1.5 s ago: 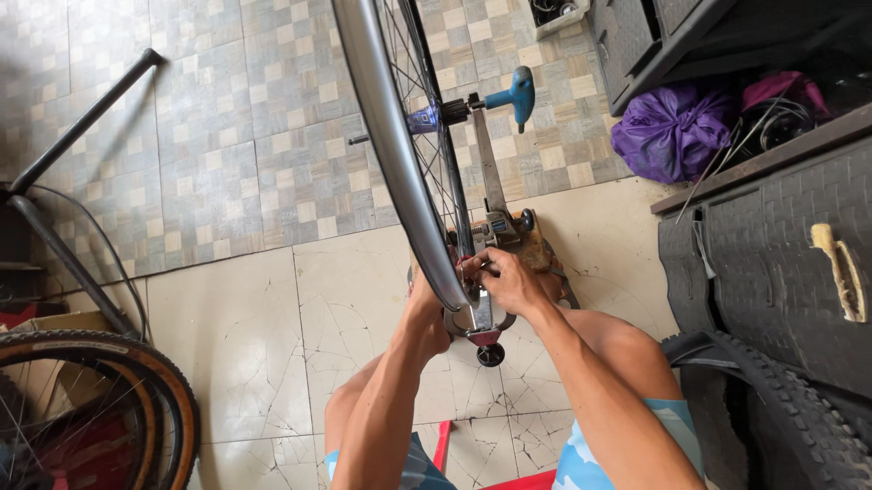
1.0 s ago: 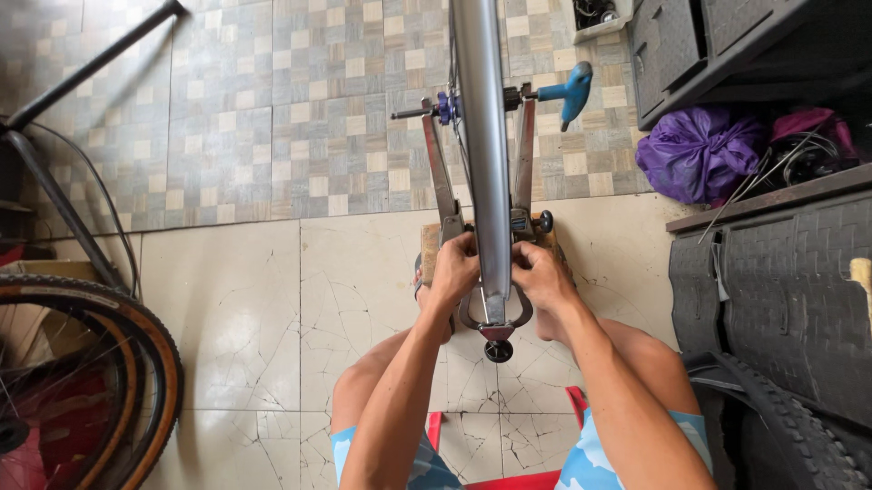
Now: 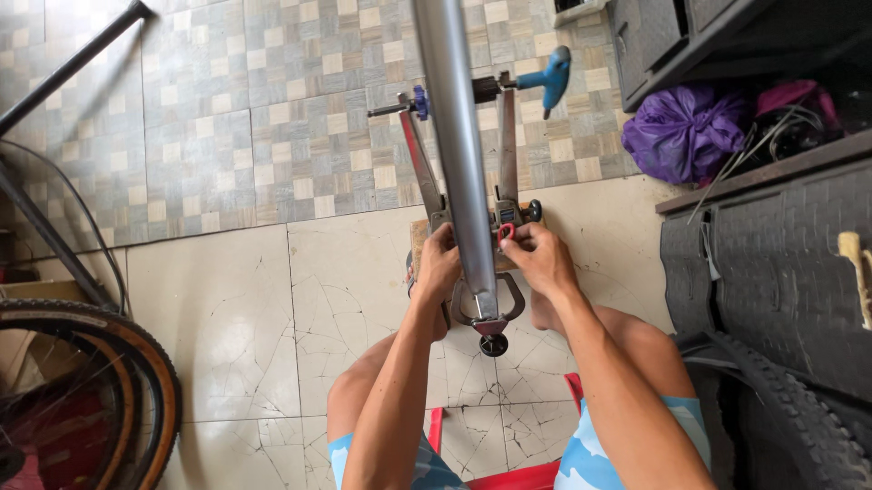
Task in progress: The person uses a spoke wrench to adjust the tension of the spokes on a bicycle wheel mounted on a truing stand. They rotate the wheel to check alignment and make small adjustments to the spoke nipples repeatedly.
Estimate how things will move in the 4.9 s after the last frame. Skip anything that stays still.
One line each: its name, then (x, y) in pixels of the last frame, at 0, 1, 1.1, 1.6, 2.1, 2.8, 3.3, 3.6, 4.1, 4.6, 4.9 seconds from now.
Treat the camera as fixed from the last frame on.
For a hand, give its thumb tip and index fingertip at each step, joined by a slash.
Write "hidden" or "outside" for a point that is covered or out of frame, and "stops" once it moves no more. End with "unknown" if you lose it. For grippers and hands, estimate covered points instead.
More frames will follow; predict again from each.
small red spoke wrench: (505, 234) (488, 245) (491, 245) (495, 246) (500, 224) (490, 247) (488, 251) (492, 251) (486, 241) (479, 246) (479, 251)
left hand: (473, 236)/(472, 233) (485, 244)/(474, 250) (488, 242)/(482, 245) (492, 260)/(483, 244) (464, 235)/(458, 243) (482, 235)/(474, 233) (486, 245)/(482, 248) (490, 241)/(483, 243) (472, 239)/(459, 250) (473, 240)/(465, 243) (478, 248)/(461, 263)
right hand: (505, 243)/(511, 240) (492, 254)/(492, 247) (490, 255)/(492, 248) (488, 252)/(487, 248) (498, 234)/(504, 232) (484, 261)/(494, 258) (488, 261)/(490, 253) (490, 261)/(488, 255) (489, 250)/(494, 250) (483, 255)/(484, 249) (487, 261)/(481, 254)

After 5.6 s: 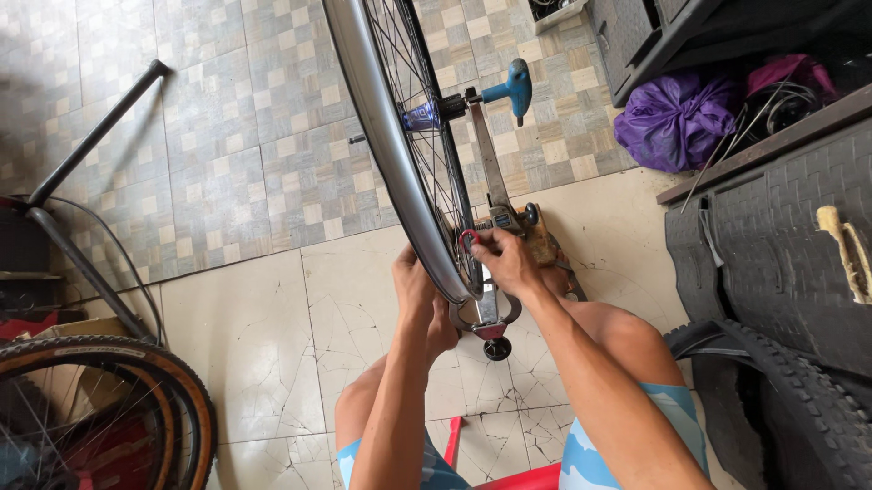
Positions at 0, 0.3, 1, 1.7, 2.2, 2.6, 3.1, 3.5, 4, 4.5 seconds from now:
silver-rimmed bicycle wheel with purple hub: (414, 118) (417, 118) (415, 113) (442, 111) (445, 108) (435, 115) (416, 110) (418, 111) (420, 114) (425, 114)
small red spoke wrench: (467, 240) (482, 234) (479, 250) (475, 253) (472, 256) (475, 252) (479, 248) (476, 251) (469, 254) (480, 254)
left hand: (436, 243)/(440, 245) (463, 244)/(458, 259) (468, 245)/(460, 248) (473, 252)/(472, 263) (480, 249)/(477, 255) (469, 246)/(466, 247) (463, 239)/(459, 237) (464, 241)/(460, 240) (468, 249)/(467, 250) (464, 250)/(465, 253)
right hand: (474, 250)/(474, 246) (485, 242)/(488, 239) (477, 259)/(484, 259) (478, 269)/(477, 252) (485, 270)/(480, 254) (485, 259)/(485, 256) (479, 255)/(484, 256) (473, 260)/(479, 256) (474, 263)/(473, 256) (482, 260)/(472, 256)

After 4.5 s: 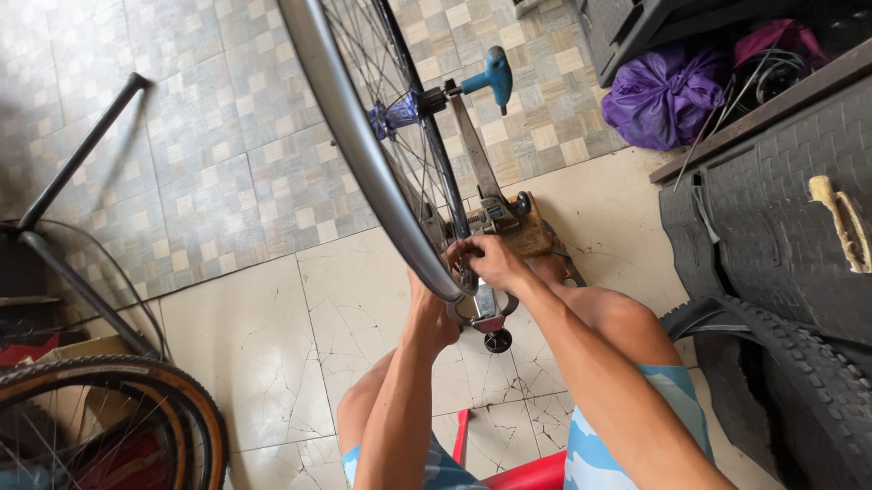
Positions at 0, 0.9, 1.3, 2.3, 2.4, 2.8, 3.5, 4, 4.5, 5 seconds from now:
silver-rimmed bicycle wheel with purple hub: (396, 113) (392, 114) (393, 109) (381, 152) (378, 160) (377, 175) (392, 126) (392, 125) (378, 167) (390, 115)
small red spoke wrench: (463, 250) (517, 278) (518, 291) (519, 292) (519, 292) (518, 296) stops
left hand: (446, 247)/(448, 251) (447, 268)/(452, 255) (447, 260)/(442, 246) (371, 194)/(401, 211) (355, 188)/(390, 206) (330, 188)/(379, 177) (422, 245)/(442, 272) (420, 249)/(442, 273) (332, 207)/(392, 196) (409, 238)/(419, 238)
right hand: (465, 256)/(455, 253) (525, 289)/(533, 277) (526, 302)/(533, 290) (528, 302)/(533, 293) (527, 303)/(533, 294) (527, 307)/(533, 297) stops

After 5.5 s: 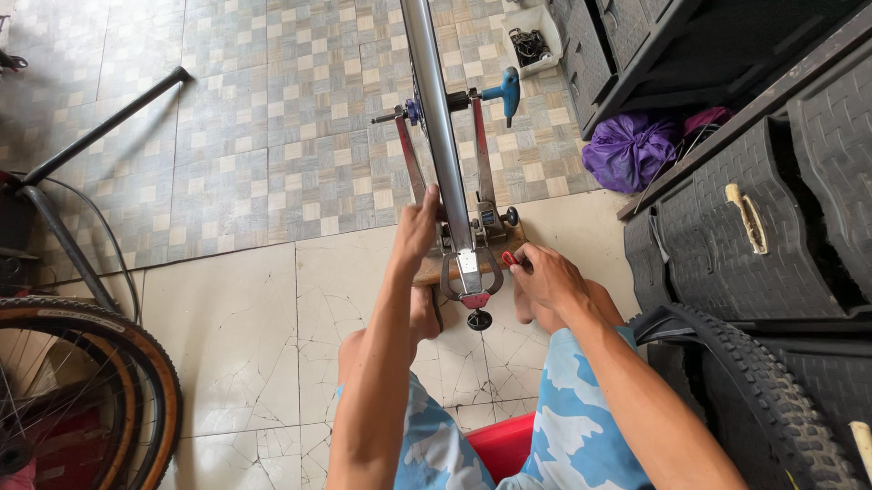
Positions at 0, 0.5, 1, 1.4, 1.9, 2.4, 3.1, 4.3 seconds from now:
silver-rimmed bicycle wheel with purple hub: (433, 106) (434, 106) (435, 108) (436, 109) (436, 109) (440, 109) (458, 114) (440, 118)
small red spoke wrench: (508, 259) (510, 258) (508, 258) (503, 239) (478, 225) (478, 226) (472, 229) (473, 234)
left hand: (431, 189)/(449, 219) (395, 99)/(423, 121) (449, 220)/(448, 241) (468, 231)/(462, 234) (467, 219)/(462, 228) (463, 216)/(465, 224) (472, 227)/(473, 235) (476, 226)/(460, 237)
right hand: (514, 268)/(520, 261) (515, 268)/(520, 261) (513, 269)/(519, 262) (505, 247)/(512, 244) (481, 231)/(485, 232) (474, 231)/(481, 233) (470, 241)/(478, 233) (474, 240)/(474, 239)

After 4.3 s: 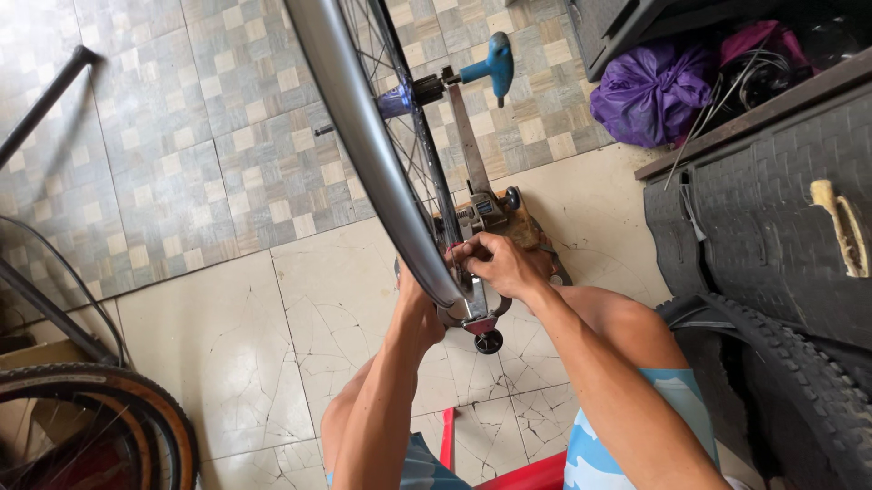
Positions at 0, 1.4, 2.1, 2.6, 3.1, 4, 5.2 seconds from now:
silver-rimmed bicycle wheel with purple hub: (390, 102) (421, 99) (422, 101) (386, 109) (384, 106) (393, 105) (394, 104)
left hand: (462, 242)/(445, 255) (458, 249)/(452, 250) (464, 241)/(463, 242) (440, 237)/(445, 239) (456, 249)/(448, 248) (454, 246)/(439, 257) (455, 250)/(458, 250)

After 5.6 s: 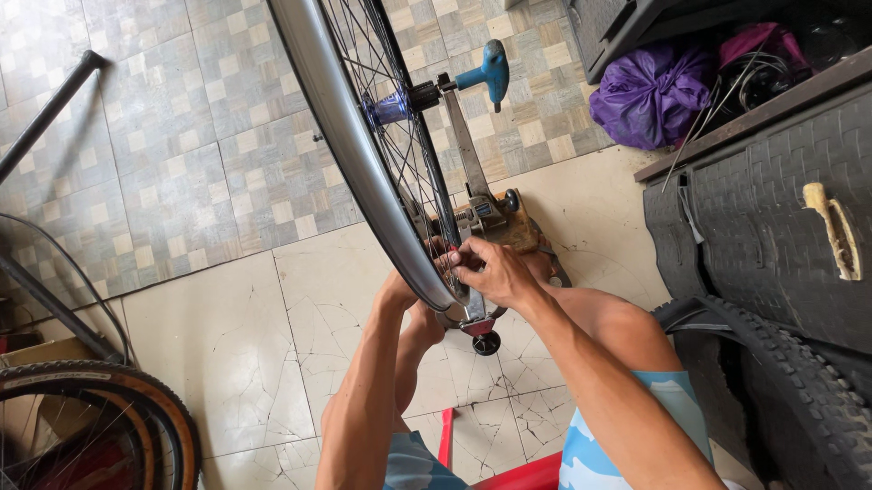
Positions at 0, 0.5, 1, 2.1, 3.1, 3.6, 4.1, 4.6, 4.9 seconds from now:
silver-rimmed bicycle wheel with purple hub: (387, 109) (388, 109) (414, 107) (383, 106) (384, 109) stops
left hand: (458, 254)/(453, 259) (465, 250)/(459, 258) (461, 246)/(463, 248) (432, 245)/(434, 245) (446, 252)/(445, 244) (449, 248)/(442, 258) (455, 238)/(452, 237) (457, 248)/(454, 256) (461, 248)/(453, 254)
right hand: (456, 270)/(461, 260) (462, 266)/(459, 258) (459, 271)/(453, 257) (460, 253)/(464, 252) (452, 267)/(449, 260) (453, 264)/(448, 256) (468, 252)/(475, 251) (460, 262)/(463, 255) (465, 262)/(464, 256)

